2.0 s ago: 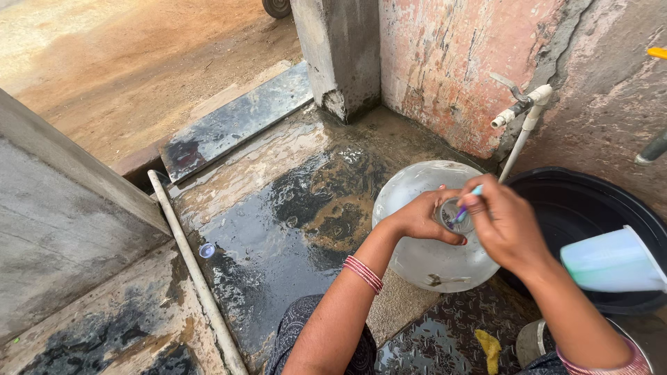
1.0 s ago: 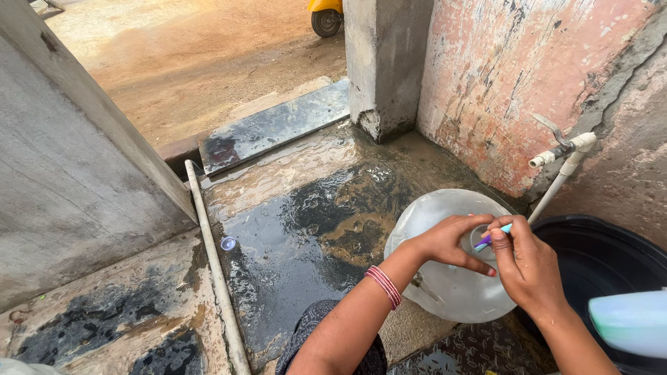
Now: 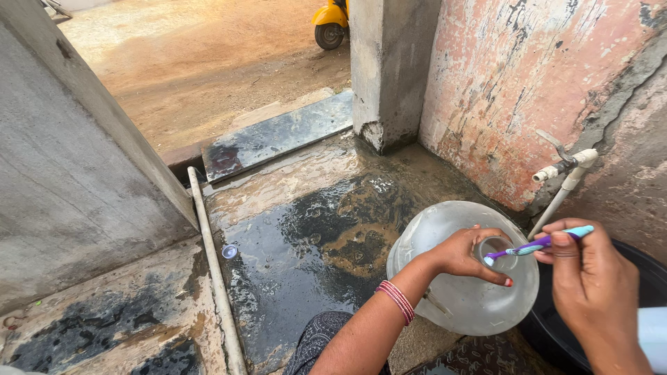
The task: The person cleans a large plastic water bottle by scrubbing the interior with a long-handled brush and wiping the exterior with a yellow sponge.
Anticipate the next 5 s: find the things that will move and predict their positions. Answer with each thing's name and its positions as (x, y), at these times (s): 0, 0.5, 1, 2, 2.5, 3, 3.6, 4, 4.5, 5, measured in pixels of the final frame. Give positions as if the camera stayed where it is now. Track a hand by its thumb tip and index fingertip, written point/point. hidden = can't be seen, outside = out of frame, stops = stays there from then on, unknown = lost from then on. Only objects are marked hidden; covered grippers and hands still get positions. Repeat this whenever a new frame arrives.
purple and turquoise toothbrush: (536, 246) (541, 251) (547, 249) (538, 248) (541, 253) (537, 250) (550, 250) (507, 249) (499, 250) (500, 247)
left hand: (506, 288)/(506, 255) (503, 284)/(505, 254) (504, 283)/(507, 251) (503, 284)/(507, 251) (501, 283)/(505, 252) (500, 283)/(504, 253) (501, 283)/(506, 254) (501, 284)/(504, 254) (498, 279)/(501, 254) (508, 265)/(496, 229)
right hand: (550, 232)/(546, 232) (566, 236)/(561, 242) (569, 233)/(563, 236) (565, 235)/(558, 235) (566, 241)/(560, 239) (556, 240)/(549, 241) (573, 233)/(564, 237) (513, 231)/(510, 235) (500, 237)/(499, 240) (501, 234)/(500, 238)

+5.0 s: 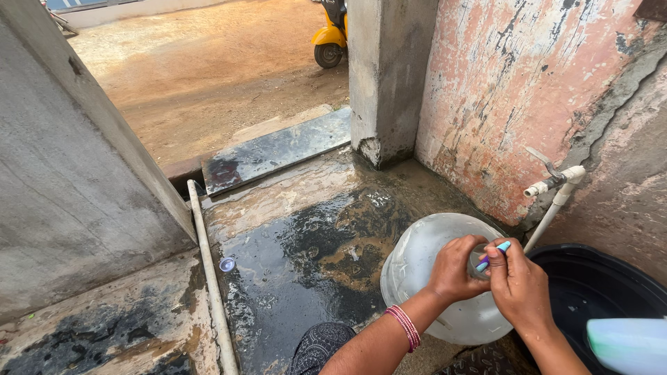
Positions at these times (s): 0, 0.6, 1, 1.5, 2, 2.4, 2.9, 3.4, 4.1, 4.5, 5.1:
large clear plastic water bottle: (453, 278) (459, 288) (460, 286) (459, 283) (460, 284) (467, 286) (465, 256) (449, 261) (445, 269) (441, 270) (445, 276)
purple and turquoise toothbrush: (489, 259) (491, 265) (507, 265) (488, 266) (489, 265) (490, 268) (488, 264) (479, 259) (474, 259) (465, 257) (467, 258)
left hand: (498, 277)/(485, 242) (501, 310)/(499, 274) (503, 308)/(500, 273) (493, 297)/(498, 260) (495, 296)/(508, 251) (497, 298)/(507, 260) (475, 280)/(485, 253) (474, 277)/(483, 249) (477, 283)/(484, 252) (473, 283)/(481, 250) (477, 283)/(486, 250)
right hand: (490, 247)/(489, 251) (493, 250)/(498, 247) (519, 249)/(521, 249) (490, 254)/(490, 256) (490, 252)/(491, 255) (492, 256)/(492, 257) (483, 243)/(480, 236) (474, 242)/(473, 243) (474, 247)/(475, 248) (469, 248)/(472, 245) (467, 248)/(472, 246)

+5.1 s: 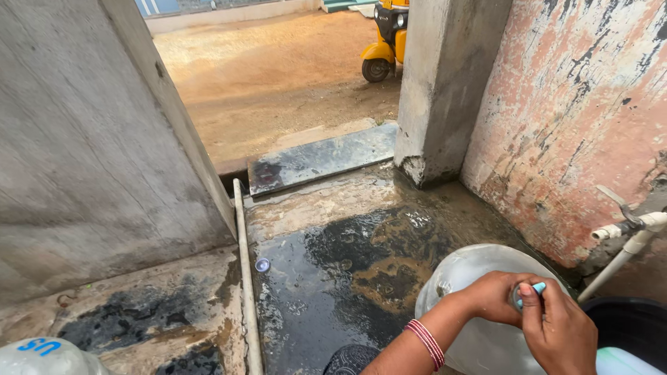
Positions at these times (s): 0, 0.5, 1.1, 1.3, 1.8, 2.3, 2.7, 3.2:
large clear plastic water bottle: (495, 312) (511, 325) stops
purple and turquoise toothbrush: (525, 298) (556, 304) (553, 301) (605, 308) (598, 309) (603, 311) (567, 305) (564, 307)
left hand: (534, 327)/(546, 291) (559, 345)/(564, 299) (555, 334)/(548, 300) (561, 336)/(548, 308) (559, 339)/(549, 309) (563, 340)/(552, 313) (564, 342)/(559, 311) (565, 342)/(567, 302)
right hand: (527, 286)/(532, 286) (558, 287)/(563, 287) (560, 288)/(561, 287) (642, 296)/(630, 291) (622, 294)/(615, 295) (631, 298)/(622, 304) (574, 295)/(571, 291) (567, 295)/(569, 293)

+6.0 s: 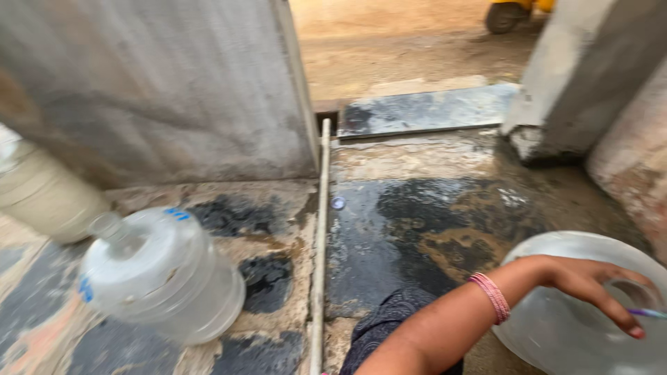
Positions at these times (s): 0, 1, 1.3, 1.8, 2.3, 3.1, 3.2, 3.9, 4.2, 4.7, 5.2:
large clear plastic water bottle: (586, 310) (622, 332) (630, 338) (627, 341) (625, 339) (620, 332) (622, 343) (621, 339) (627, 343) (628, 342) (627, 337)
purple and turquoise toothbrush: (654, 315) outside outside outside outside outside outside outside outside outside outside
left hand: (625, 328)/(650, 306) outside outside outside outside outside outside outside outside outside outside

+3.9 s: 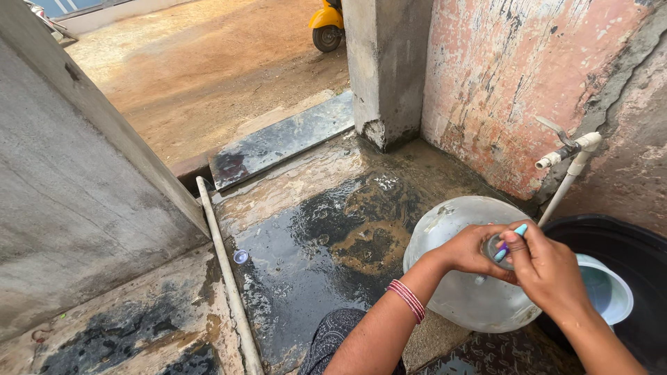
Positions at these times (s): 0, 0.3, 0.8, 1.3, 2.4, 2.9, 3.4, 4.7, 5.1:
large clear plastic water bottle: (475, 264) (480, 264) (480, 263) (477, 260) (489, 263) (494, 262) (498, 264) (491, 254) (491, 254)
purple and turquoise toothbrush: (504, 250) (544, 246) (563, 247) (531, 240) (530, 248) (523, 249) (524, 247) (475, 242) (512, 236)
left hand: (516, 285)/(521, 245) (517, 285)/(517, 252) (518, 282)/(519, 249) (515, 277)/(516, 244) (529, 280)/(526, 239) (527, 269)/(522, 227) (530, 295)/(535, 244) (502, 258)/(509, 236) (512, 271)/(515, 235)
right hand: (517, 233)/(516, 232) (560, 228)/(553, 230) (582, 228)/(573, 229) (544, 228)/(534, 230) (537, 231)/(534, 230) (531, 236)/(528, 235) (531, 231)/(532, 231) (482, 250)/(485, 239) (513, 237)/(516, 232)

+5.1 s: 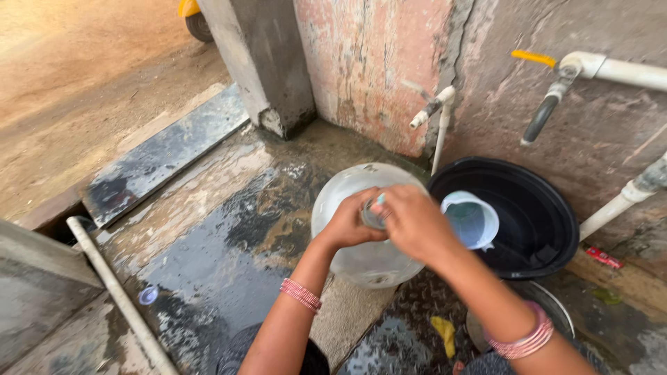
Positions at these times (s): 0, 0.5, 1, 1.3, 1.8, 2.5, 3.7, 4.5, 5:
purple and turquoise toothbrush: (377, 206) (383, 222) (392, 218) (389, 220) (393, 216) (418, 207) (388, 234) (383, 215) (397, 206)
left hand: (391, 236)/(389, 202) (399, 244)/(399, 208) (395, 247)/(390, 194) (368, 243)/(386, 198) (396, 243)/(391, 200) (383, 251)/(396, 209) (378, 248)/(389, 207) (387, 245)/(386, 203) (380, 243)/(386, 202)
right hand: (377, 208)/(381, 202) (378, 205)/(384, 204) (386, 202)/(392, 203) (385, 208)/(392, 210) (390, 201)/(393, 203) (430, 186)/(426, 189) (389, 216)/(389, 215) (384, 208)/(385, 199) (409, 189)/(408, 186)

